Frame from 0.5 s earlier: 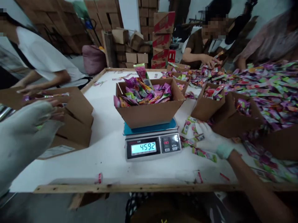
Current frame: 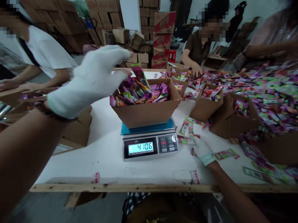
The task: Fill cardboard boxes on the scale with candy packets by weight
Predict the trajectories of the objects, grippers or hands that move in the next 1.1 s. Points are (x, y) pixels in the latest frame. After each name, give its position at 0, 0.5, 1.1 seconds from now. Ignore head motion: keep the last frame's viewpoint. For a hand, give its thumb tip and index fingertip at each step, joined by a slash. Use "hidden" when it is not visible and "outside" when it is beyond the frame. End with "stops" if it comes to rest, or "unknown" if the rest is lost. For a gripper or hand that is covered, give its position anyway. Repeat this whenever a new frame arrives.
green and pink candy packet: (140, 76) (168, 55) hidden
left hand: (128, 71)/(131, 55) (161, 35)/(154, 41) (128, 73)/(127, 75)

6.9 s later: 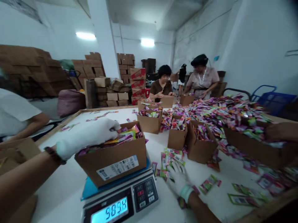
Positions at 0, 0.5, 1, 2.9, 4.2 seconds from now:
right hand: (167, 178)/(167, 167) (171, 179)/(169, 169) (171, 179)/(170, 169) (173, 180)/(172, 172) (174, 182)/(173, 172)

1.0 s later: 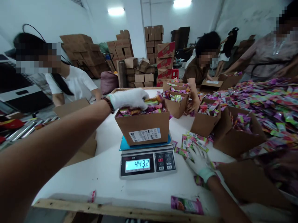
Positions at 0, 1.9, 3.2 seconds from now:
left hand: (145, 108)/(145, 105) (126, 116)/(128, 111) unknown

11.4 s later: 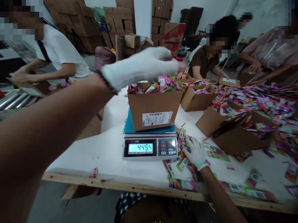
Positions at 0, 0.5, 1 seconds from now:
bunch of colorful candy packets: (164, 84) (189, 87) (217, 92)
right hand: (184, 148)/(186, 140) (189, 138)/(188, 131) (179, 141)/(177, 136)

